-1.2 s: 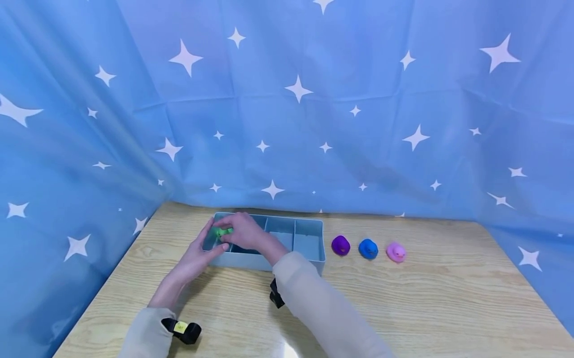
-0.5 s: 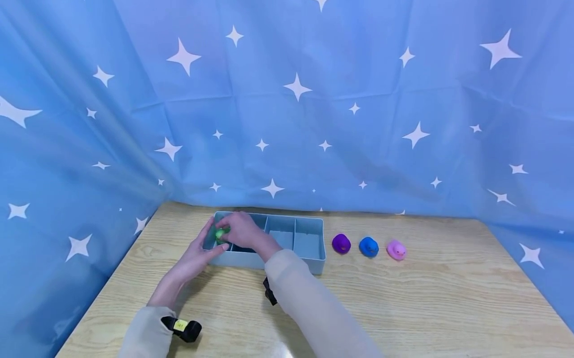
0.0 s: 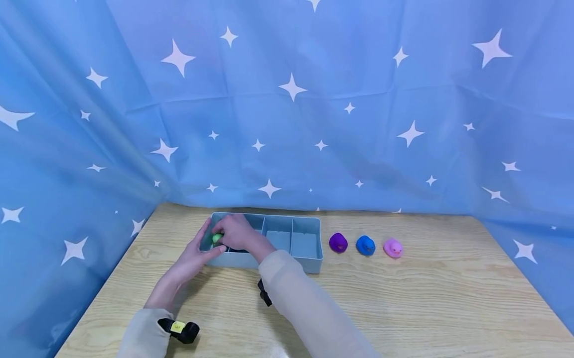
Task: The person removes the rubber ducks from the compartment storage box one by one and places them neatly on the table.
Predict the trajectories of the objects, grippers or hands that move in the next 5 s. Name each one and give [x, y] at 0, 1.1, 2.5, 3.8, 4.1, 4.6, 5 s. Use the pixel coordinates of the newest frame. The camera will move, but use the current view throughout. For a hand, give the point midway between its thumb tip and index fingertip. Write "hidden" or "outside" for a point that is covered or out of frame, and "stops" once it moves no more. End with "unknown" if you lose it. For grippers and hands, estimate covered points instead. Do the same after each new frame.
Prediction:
green rubber duck: [217, 239] [225, 228] [376, 226] [419, 249] stops
right hand: [221, 238] [230, 224] [384, 226] [428, 249] stops

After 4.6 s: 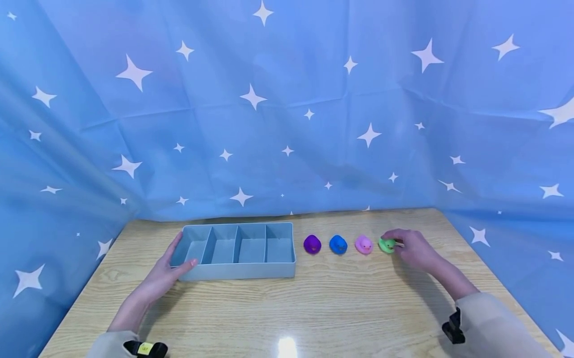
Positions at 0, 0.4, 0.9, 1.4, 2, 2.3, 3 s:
right hand: [396, 245] [397, 246] [396, 243] [392, 243] [392, 253] [388, 253] [384, 257]

